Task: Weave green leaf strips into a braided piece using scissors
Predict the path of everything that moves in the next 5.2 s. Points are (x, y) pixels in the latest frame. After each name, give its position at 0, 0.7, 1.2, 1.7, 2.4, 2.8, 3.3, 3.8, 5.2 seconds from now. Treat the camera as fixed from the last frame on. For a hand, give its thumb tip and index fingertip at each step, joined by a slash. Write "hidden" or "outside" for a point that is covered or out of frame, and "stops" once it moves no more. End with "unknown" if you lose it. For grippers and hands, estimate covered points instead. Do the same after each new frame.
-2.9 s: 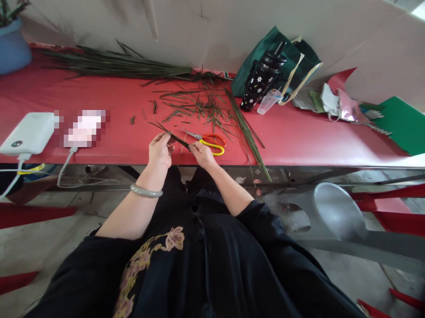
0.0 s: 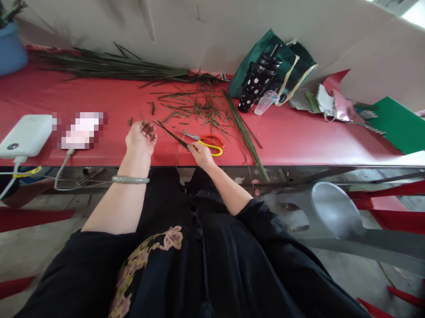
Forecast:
long green palm leaf: (183, 143) (186, 144) (185, 149) (182, 143) (182, 143) (180, 141) (185, 147) (185, 144) (182, 135)
left hand: (144, 123)/(148, 125) (183, 140)/(184, 143) (171, 130)/(172, 136) (190, 146)/(187, 149) (186, 142)/(185, 144) (189, 144)/(186, 147) (185, 139)/(181, 142) (188, 140)/(184, 144) (192, 141)/(189, 143)

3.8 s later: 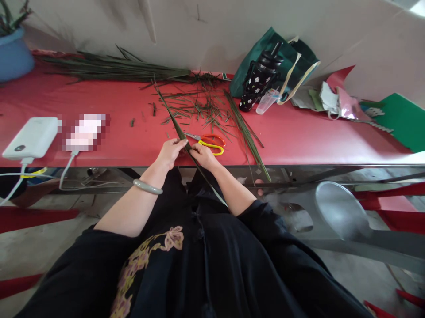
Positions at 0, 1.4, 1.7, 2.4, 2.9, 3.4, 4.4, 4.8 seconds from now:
long green palm leaf: (186, 144) (183, 135) (183, 134) (188, 138) (189, 136) (187, 134) (184, 128) (182, 128)
left hand: (188, 140)/(184, 144) (192, 141)/(189, 143) (192, 139)/(189, 142) (190, 137)/(187, 142) (196, 146)/(194, 144) (193, 142)/(192, 145) (194, 144)/(193, 143) (190, 137)/(185, 141)
right hand: (190, 151)/(190, 154) (192, 145)/(191, 152) (193, 144)/(192, 149) (192, 149)/(190, 149) (195, 149)/(191, 144) (195, 145)/(196, 140) (189, 151)/(192, 157) (188, 156)/(185, 154)

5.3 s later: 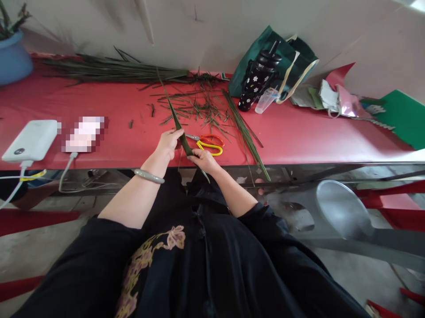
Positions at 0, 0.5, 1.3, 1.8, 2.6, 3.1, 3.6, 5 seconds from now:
long green palm leaf: (179, 127) (176, 129) (176, 129) (178, 128) (222, 149) (174, 145) (166, 140) (168, 159)
left hand: (183, 130)/(182, 135) (187, 138)/(186, 142) (187, 136)/(185, 143) (183, 131)/(181, 140) (209, 131)/(207, 139) (177, 140)/(173, 147) (170, 134)/(170, 140) (184, 135)/(184, 138)
right hand: (187, 158)/(188, 159) (189, 156)/(186, 154) (189, 155)/(189, 156) (194, 159)/(192, 157) (234, 147)/(227, 146) (204, 146)/(204, 140) unknown

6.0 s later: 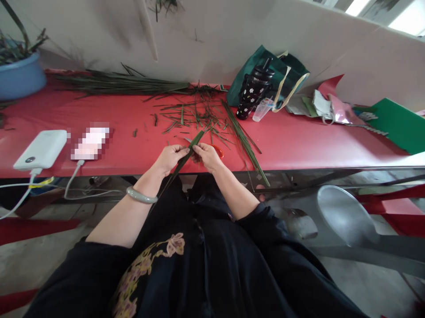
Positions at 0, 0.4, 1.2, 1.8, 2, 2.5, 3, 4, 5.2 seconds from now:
long green palm leaf: (181, 163) (183, 168) (186, 163) (175, 126) (179, 133) (184, 147) (180, 151) (180, 150) (189, 158)
left hand: (192, 150)/(188, 155) (191, 157)/(189, 159) (189, 154)/(196, 148) (177, 129)/(172, 133) (183, 139)/(175, 143) (184, 150)/(182, 150) (181, 147)/(177, 150) (183, 147)/(179, 149) (186, 145)/(179, 151)
right hand: (192, 145)/(193, 150) (198, 140)/(198, 146) (196, 145)/(201, 134) (180, 143)/(185, 150) (180, 145)/(182, 148) (185, 153)/(186, 153) (184, 157)/(185, 158) (184, 153)/(186, 155) (185, 152)/(185, 153)

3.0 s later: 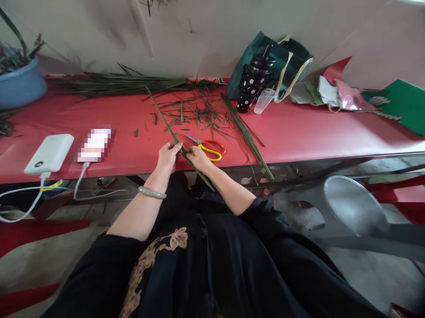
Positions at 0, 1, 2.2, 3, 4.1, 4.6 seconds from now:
long green palm leaf: (181, 148) (181, 147) (190, 155) (189, 155) (187, 155) (186, 158)
left hand: (182, 144)/(179, 147) (184, 144)/(181, 147) (187, 142)/(181, 148) (176, 140)/(170, 142) (180, 143)/(176, 145) (171, 141)/(167, 142)

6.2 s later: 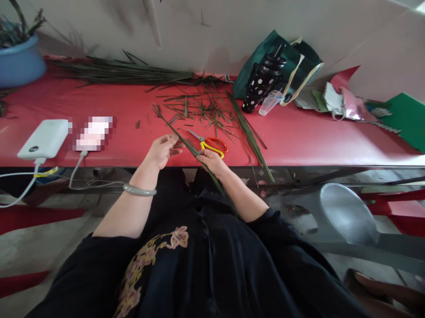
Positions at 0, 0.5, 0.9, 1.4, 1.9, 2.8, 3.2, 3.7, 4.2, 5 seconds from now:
long green palm leaf: (197, 155) (191, 149) (188, 149) (189, 149) (187, 149) (185, 146) stops
left hand: (176, 136)/(174, 138) (188, 144)/(185, 146) (186, 145)/(182, 148) (185, 143)/(181, 146) stops
right hand: (196, 157)/(196, 158) (188, 145)/(190, 149) (186, 147)/(188, 149) (188, 150)/(188, 150) (188, 149)/(189, 149) (199, 215)/(191, 210) (195, 212)/(193, 211) (211, 199)/(200, 205) (213, 193)/(200, 202) (205, 237)/(196, 239)

